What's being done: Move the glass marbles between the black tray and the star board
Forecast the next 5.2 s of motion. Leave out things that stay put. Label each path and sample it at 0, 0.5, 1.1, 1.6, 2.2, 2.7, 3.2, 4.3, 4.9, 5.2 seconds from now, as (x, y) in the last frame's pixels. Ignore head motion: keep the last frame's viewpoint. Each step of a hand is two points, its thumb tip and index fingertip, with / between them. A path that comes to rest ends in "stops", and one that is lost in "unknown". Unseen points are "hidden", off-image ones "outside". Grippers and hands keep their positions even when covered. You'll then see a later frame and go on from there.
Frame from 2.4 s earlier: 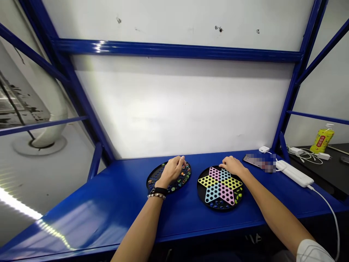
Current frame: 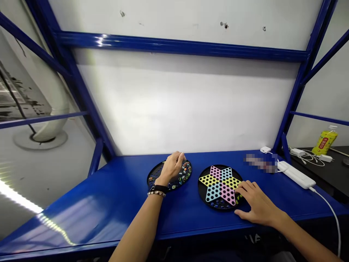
round star checkers board: (221, 187) (220, 186) (225, 178) stops
left hand: (183, 153)/(185, 162) (185, 154)/(185, 163) (185, 154)/(186, 165) (186, 154)/(187, 165) (186, 154)/(187, 165) (186, 154)/(187, 165) (187, 155)/(187, 166) (203, 168)/(202, 176) outside/(244, 238) outside
right hand: (237, 209)/(235, 196) (228, 197)/(235, 196) (235, 184)/(239, 187) (238, 182)/(238, 188) (235, 182)/(240, 190) (235, 182)/(240, 191) (236, 180)/(243, 190) (252, 179)/(261, 192) (251, 239)/(267, 256) (248, 238)/(266, 254)

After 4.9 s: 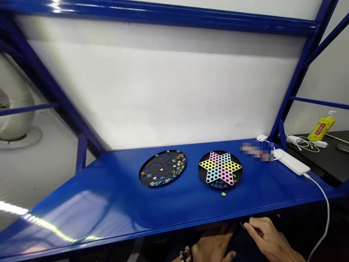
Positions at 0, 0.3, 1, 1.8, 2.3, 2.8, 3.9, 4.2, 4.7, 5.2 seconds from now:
left hand: (234, 258)/(238, 222) outside/(248, 250) (202, 201)/(201, 204) (201, 199)/(195, 209) (201, 198)/(193, 208) (185, 169)/(175, 179) (160, 151)/(163, 159) (159, 151)/(163, 159) (159, 151)/(165, 160) (161, 153)/(166, 161)
right hand: (244, 223)/(259, 237) (242, 222)/(258, 234) (240, 188)/(251, 200) (231, 175)/(236, 179) (230, 175)/(236, 178) (230, 176)/(235, 180) (232, 176)/(237, 183) (233, 176)/(237, 183) (233, 176)/(239, 184) (258, 167)/(263, 173)

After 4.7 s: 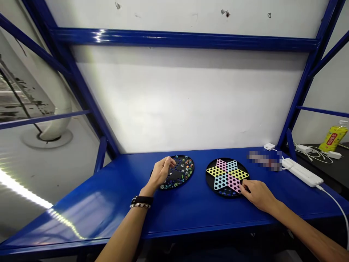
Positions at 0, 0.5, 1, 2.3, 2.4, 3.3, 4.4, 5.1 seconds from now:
left hand: (170, 156)/(174, 165) (172, 158)/(175, 167) (173, 158)/(175, 168) (210, 181)/(210, 178) (227, 193)/(226, 186) (239, 196)/(232, 193) (233, 202)/(229, 199) (229, 190)/(221, 197)
right hand: (241, 184)/(247, 194) (267, 176)/(272, 182) (243, 193)/(255, 199) (225, 161)/(223, 163) (234, 164)/(232, 167) (230, 177)/(232, 180) stops

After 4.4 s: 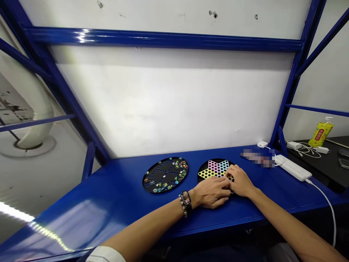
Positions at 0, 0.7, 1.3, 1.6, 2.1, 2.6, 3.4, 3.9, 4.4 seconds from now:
left hand: (228, 201)/(224, 198) (224, 189)/(216, 197) (171, 164)/(169, 173) (186, 165)/(189, 168) (222, 198)/(221, 192) (223, 201)/(216, 198) (178, 162)/(175, 170) (193, 164)/(194, 165) (198, 172)/(201, 170)
right hand: (225, 176)/(227, 180) (225, 176)/(227, 180) (217, 198)/(217, 193) (223, 185)/(223, 186) (232, 176)/(232, 184) (230, 178)/(234, 187) (225, 186)/(232, 191) (225, 162)/(225, 161) (226, 165)/(224, 161)

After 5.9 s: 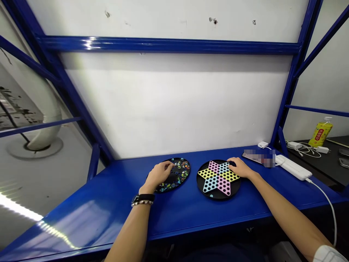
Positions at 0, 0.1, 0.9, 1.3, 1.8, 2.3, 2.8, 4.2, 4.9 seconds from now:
left hand: (172, 165)/(174, 167) (171, 166)/(174, 166) (199, 173)/(200, 173) (169, 165)/(171, 166) (179, 184)/(175, 185) (181, 178)/(179, 180) (188, 169)/(186, 169) (161, 190)/(165, 188) (173, 163)/(175, 162)

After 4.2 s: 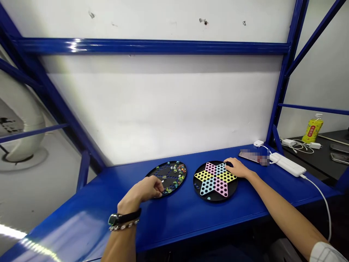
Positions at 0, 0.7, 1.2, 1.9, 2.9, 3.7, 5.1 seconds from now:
left hand: (157, 196)/(161, 193) (168, 167)/(171, 166) (151, 184)/(154, 180) (154, 192)/(155, 191) (192, 178)/(196, 175) (148, 173)/(153, 171) (152, 173)/(154, 168)
right hand: (225, 166)/(223, 163) (225, 166)/(223, 163) (225, 166)/(223, 163) (225, 166)/(223, 163) (225, 166)/(222, 163) (201, 185)/(198, 187) (207, 171)/(215, 176)

